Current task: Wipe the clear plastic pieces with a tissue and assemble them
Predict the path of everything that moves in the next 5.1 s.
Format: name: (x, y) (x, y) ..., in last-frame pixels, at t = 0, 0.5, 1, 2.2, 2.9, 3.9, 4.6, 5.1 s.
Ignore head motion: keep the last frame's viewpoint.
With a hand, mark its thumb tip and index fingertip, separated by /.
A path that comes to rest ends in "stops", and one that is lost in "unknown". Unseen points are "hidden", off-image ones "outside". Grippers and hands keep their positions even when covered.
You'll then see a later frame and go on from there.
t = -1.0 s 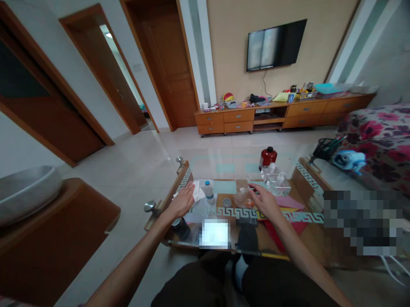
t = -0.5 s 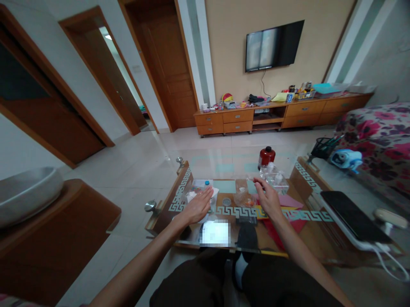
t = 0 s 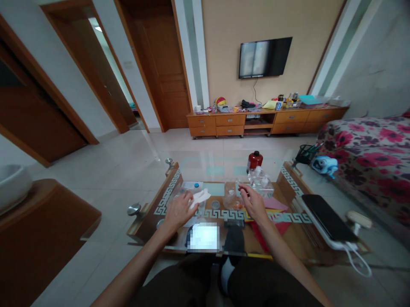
white tissue: (199, 198) (253, 242) (214, 188) (223, 198) (224, 205) (293, 181) (284, 191) (284, 191)
clear plastic bottle: (263, 187) (263, 187) (263, 187) (263, 187) (263, 187) (263, 187) (260, 183) (240, 189)
left hand: (198, 203)/(194, 199) (240, 243)/(239, 242) (210, 188)/(210, 185) (215, 202)/(217, 194) (217, 201)/(219, 194) (213, 197)/(214, 202) unknown
right hand: (243, 191)/(239, 186) (242, 191)/(238, 187) (226, 193)/(228, 180) (226, 196)/(225, 193) (228, 201)/(222, 197) (296, 188)/(303, 179) (256, 187)/(272, 175) (236, 192)/(246, 173)

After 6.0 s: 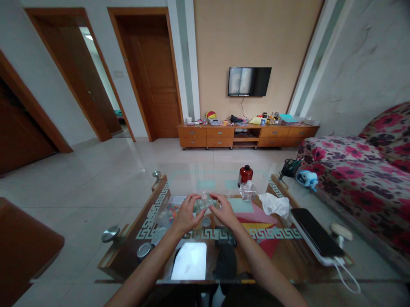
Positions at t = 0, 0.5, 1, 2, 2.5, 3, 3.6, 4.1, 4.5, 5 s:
clear plastic bottle: (204, 205) (205, 209) stops
white bottle cap with tube: (204, 196) (206, 201) (205, 204) (205, 203) (205, 203) (204, 204) (226, 191) (209, 197) (198, 195) (198, 195)
left hand: (203, 210)/(203, 199) (207, 214)/(204, 198) (207, 220)/(204, 201) stops
right hand: (210, 206)/(211, 194) (210, 207)/(208, 200) (206, 208)/(207, 204) (211, 201)/(209, 193) (210, 201)/(208, 194) (204, 209)/(204, 202) (228, 192)/(230, 191) (213, 202)/(218, 190) (225, 196)/(223, 189) (240, 190)/(246, 182)

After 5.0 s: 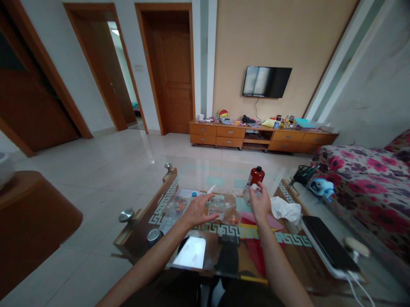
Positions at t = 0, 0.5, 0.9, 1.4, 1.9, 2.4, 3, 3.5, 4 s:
clear plastic bottle: (217, 206) (212, 198) (212, 195) (216, 191) stops
clear plastic bottle: (253, 195) (233, 201) (228, 207) (217, 210) (217, 210) (218, 207) stops
left hand: (217, 215)/(215, 196) (211, 202)/(209, 190) (209, 200)/(208, 192) (216, 210)/(215, 198) (216, 209)/(215, 202) (217, 212)/(214, 199) stops
right hand: (252, 189)/(258, 182) (235, 194)/(239, 184) (227, 208)/(222, 191) (217, 206)/(219, 190) (225, 199)/(226, 190) (226, 198)/(229, 186) (230, 196)/(235, 182) (237, 193)/(240, 182) (221, 200)/(224, 187)

